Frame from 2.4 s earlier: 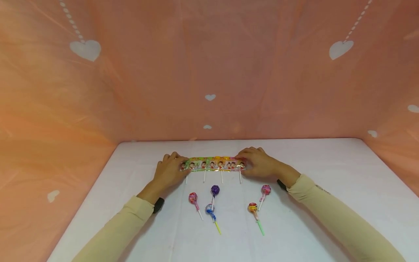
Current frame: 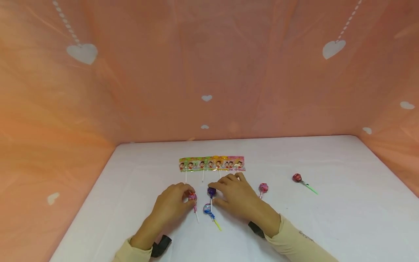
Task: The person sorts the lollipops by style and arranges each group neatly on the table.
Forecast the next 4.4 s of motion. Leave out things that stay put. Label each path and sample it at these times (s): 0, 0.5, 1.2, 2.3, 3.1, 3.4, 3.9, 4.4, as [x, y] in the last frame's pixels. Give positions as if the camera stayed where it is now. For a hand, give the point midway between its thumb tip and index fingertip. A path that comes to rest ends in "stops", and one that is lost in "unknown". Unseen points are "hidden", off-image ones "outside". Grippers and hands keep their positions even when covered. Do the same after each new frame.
round pink lollipop: [192, 197] [193, 198] [182, 192] [179, 186] stops
round purple lollipop: [211, 191] [217, 196] [217, 196] [217, 196] [220, 185] [217, 184] [210, 193] [208, 185]
round blue lollipop with yellow stick: [208, 210] [208, 210] [208, 210] [208, 210] [208, 210] [203, 210] [203, 218] [203, 219]
left hand: [192, 200] [192, 200] [180, 193] [176, 186] stops
right hand: [209, 192] [212, 199] [212, 199] [212, 200] [214, 188] [212, 186] [205, 195] [202, 186]

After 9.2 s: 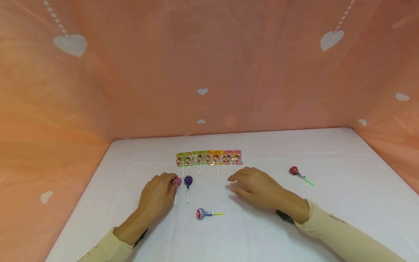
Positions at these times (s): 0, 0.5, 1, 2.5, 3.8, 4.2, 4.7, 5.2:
round yellow lollipop with green stick: hidden [253, 195] [252, 194] [252, 189] [239, 183] [241, 179] [231, 183] [224, 180]
right hand: [228, 187] [247, 195] [249, 196] [248, 193] [236, 185] [237, 180] [227, 185] [220, 182]

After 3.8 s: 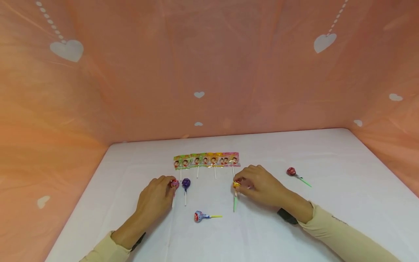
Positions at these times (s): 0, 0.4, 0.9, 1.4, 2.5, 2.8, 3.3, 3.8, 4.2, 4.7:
round yellow lollipop with green stick: [236, 185] [239, 181] [229, 185] [222, 182] [211, 178] [208, 179] [204, 180] [200, 181] stops
right hand: [233, 187] [234, 182] [224, 187] [218, 183] [208, 179] [203, 180] [200, 181] [195, 181] stops

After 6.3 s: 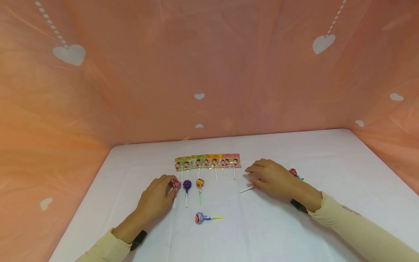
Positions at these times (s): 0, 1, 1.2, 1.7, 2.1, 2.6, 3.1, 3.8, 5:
round pink lollipop: hidden [258, 183] [258, 183] [257, 182] [258, 182] [257, 181] [254, 183] [245, 183] [226, 182]
right hand: [245, 178] [255, 183] [254, 182] [253, 183] [254, 183] [254, 182] [251, 183] [242, 183] [224, 182]

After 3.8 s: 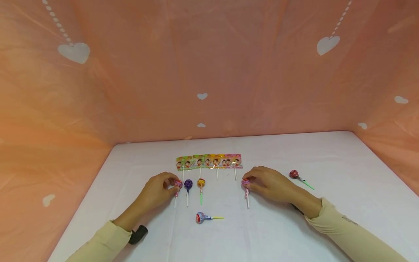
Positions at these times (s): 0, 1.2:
round pink lollipop: [245, 183] [227, 183]
right hand: [243, 184] [224, 183]

